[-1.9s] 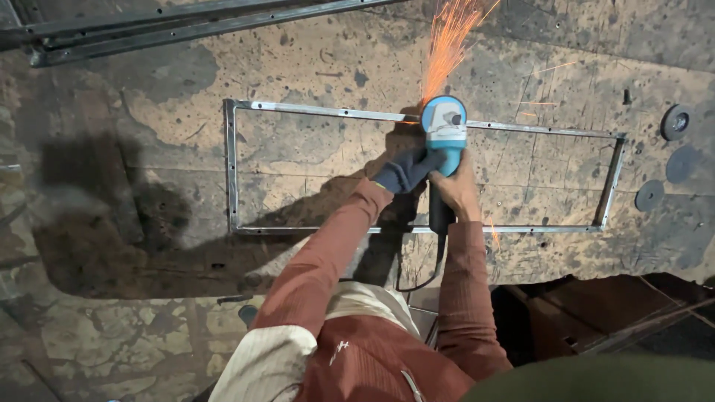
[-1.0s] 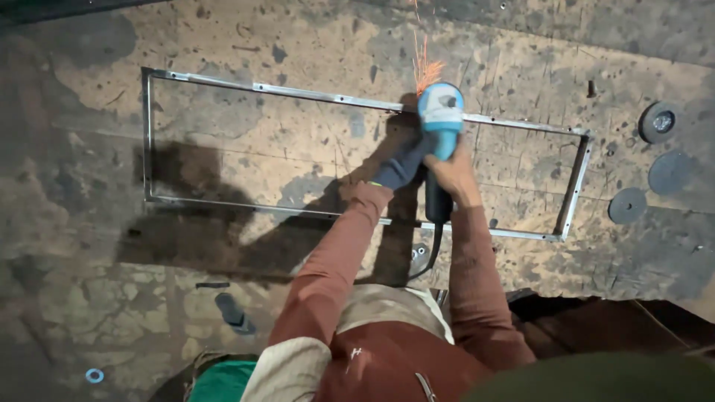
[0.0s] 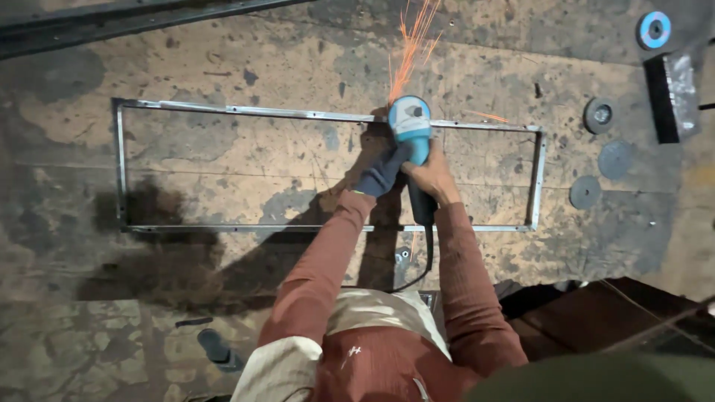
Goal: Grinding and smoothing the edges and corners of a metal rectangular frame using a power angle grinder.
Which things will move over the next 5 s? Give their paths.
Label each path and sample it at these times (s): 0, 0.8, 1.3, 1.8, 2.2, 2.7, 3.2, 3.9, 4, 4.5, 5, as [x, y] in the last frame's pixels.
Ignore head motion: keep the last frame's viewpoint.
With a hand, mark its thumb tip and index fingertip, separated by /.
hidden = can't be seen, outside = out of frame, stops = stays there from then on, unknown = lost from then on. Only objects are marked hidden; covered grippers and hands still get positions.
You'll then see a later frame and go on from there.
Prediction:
blue and black angle grinder: [414, 148] [465, 159] [487, 163] [501, 168] [495, 168] [525, 209] [529, 185] [522, 194] [526, 193] [522, 204] [523, 203]
left hand: [427, 153]/[424, 157] [402, 168]/[403, 168] [406, 186]/[408, 182] [413, 196]/[415, 190] [519, 191]/[512, 183] [529, 204]/[526, 197] [530, 188]/[521, 187] [531, 197]/[527, 199] [531, 195]/[528, 196] [528, 211]/[510, 210] [529, 208]/[512, 216]
right hand: [408, 166]/[425, 144] [450, 168]/[471, 152] [475, 171]/[492, 155] [483, 172]/[502, 160] [481, 172]/[500, 159] [515, 215]/[530, 197] [510, 194]/[526, 172] [507, 202]/[521, 184] [509, 201]/[524, 183] [510, 216]/[520, 200] [507, 215]/[514, 193]

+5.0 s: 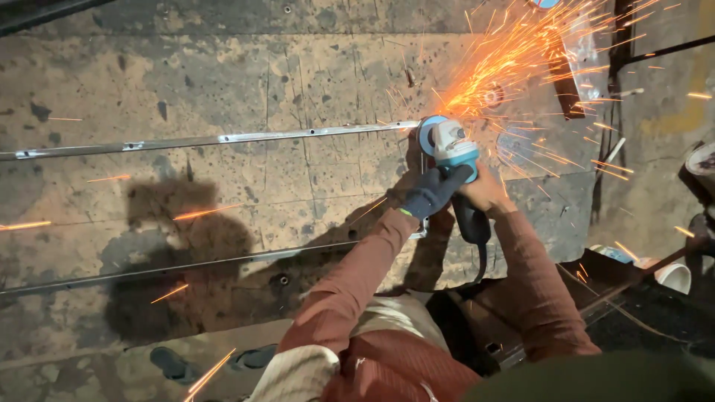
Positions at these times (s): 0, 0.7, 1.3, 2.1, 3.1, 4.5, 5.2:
blue and black angle grinder: [460, 170] [454, 166] [453, 169] [451, 170] [444, 172] stops
left hand: [466, 173]/[454, 183] [460, 172]/[461, 174] [458, 175]/[460, 175] [458, 175]/[461, 171] [451, 173]/[455, 173] [448, 181]/[455, 176] [445, 180]/[454, 174]
right hand: [448, 183]/[451, 161] [445, 185]/[445, 167] [444, 188]/[447, 169] [444, 190]/[444, 168] [437, 190]/[436, 176] stops

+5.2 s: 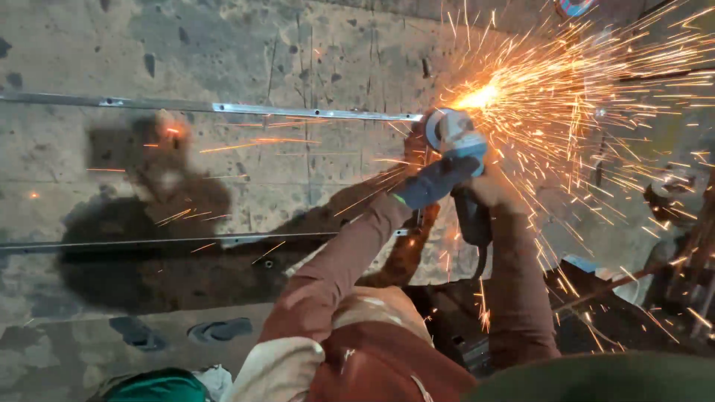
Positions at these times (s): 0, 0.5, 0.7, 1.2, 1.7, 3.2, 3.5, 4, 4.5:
blue and black angle grinder: [465, 165] [465, 172] [465, 164] [454, 179] [453, 166] [462, 218] [474, 165] [459, 152] [470, 163]
left hand: [470, 171]/[477, 165] [465, 165]/[473, 147] [469, 161]/[475, 146] [463, 177]/[456, 142] [453, 160]/[449, 130] [451, 232]/[443, 228] [403, 255]/[402, 254] [383, 256]/[385, 255] [392, 259]/[395, 261]
right hand: [456, 184]/[456, 166] [454, 184]/[452, 165] [455, 181]/[452, 163] [445, 190]/[451, 172] [440, 178]/[443, 157] [454, 226]/[461, 211] [462, 170]/[476, 155] [447, 163]/[459, 147] [458, 170]/[469, 162]

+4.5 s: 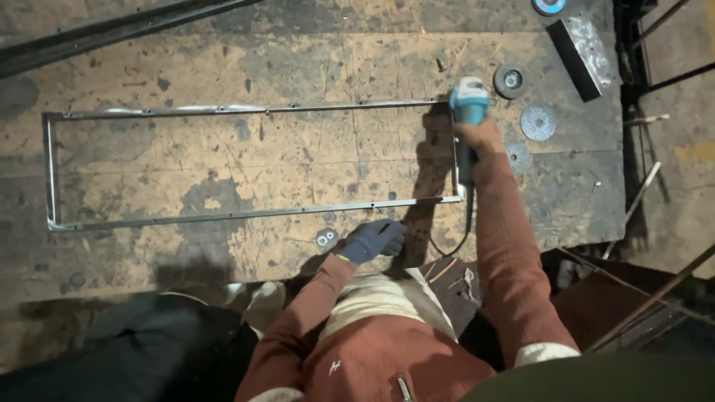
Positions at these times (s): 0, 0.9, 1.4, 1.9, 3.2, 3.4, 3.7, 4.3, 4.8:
blue and black angle grinder: [468, 123] [470, 232] [465, 232] [465, 231] [463, 232] [464, 236] [460, 236] stops
left hand: [397, 226]/[402, 230] [472, 234]/[467, 238] [469, 231]/[470, 219] [469, 231]/[469, 233] [467, 235]/[473, 238] [468, 238]/[476, 239] [464, 239]/[474, 236] [464, 240]/[472, 236] [461, 237]/[469, 232]
right hand: [455, 130]/[469, 123] [457, 242]/[474, 222] [452, 244]/[466, 225] [452, 244]/[460, 227] [453, 249]/[458, 232] [453, 249]/[456, 231] [449, 249]/[456, 227] [448, 251]/[455, 234] [448, 251]/[449, 241]

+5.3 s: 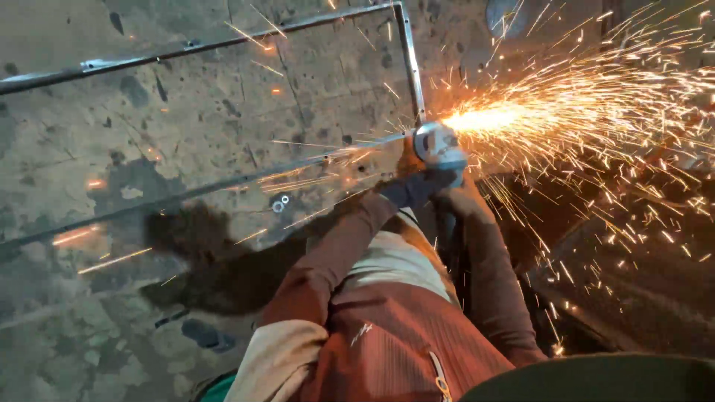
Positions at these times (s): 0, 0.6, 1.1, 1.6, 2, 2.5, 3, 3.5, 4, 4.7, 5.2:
blue and black angle grinder: [446, 174] [449, 167] [454, 172] [453, 164] [447, 164] [454, 179] [455, 164] [451, 163] [444, 149] [441, 140] [375, 141]
left hand: [453, 167]/[463, 154] [453, 167]/[460, 153] [456, 168]/[453, 133] [457, 162]/[449, 123] [451, 167]/[451, 146] [458, 175]/[453, 142] [461, 162]/[457, 130] [460, 159]/[458, 127] [445, 149]/[438, 113] [446, 143]/[444, 118] [379, 148]/[377, 135]
right hand: [433, 188]/[434, 170] [437, 184]/[436, 167] [445, 187]/[452, 164] [442, 181]/[442, 158] [441, 185]/[442, 163] [445, 194]/[445, 173] [447, 180]/[453, 156] [443, 181]/[447, 154] [435, 166]/[441, 143] [422, 154]/[441, 127] [370, 158]/[384, 127]

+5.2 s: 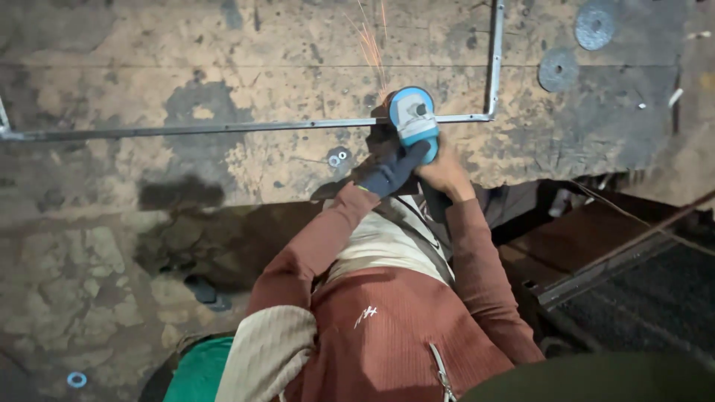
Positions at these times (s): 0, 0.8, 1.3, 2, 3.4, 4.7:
blue and black angle grinder: [421, 144] [391, 147] [348, 147] [283, 137] [228, 127] [477, 240]
left hand: [425, 151]/[424, 139] [391, 150]/[387, 132] [347, 149]/[350, 127] [296, 138]/[298, 120] [218, 131]/[235, 117] [307, 163]/[289, 128]
right hand: [414, 160]/[431, 133] [381, 164]/[402, 134] [333, 166]/[349, 136] [273, 159]/[286, 122] [227, 151]/[240, 107] [463, 240]/[478, 230]

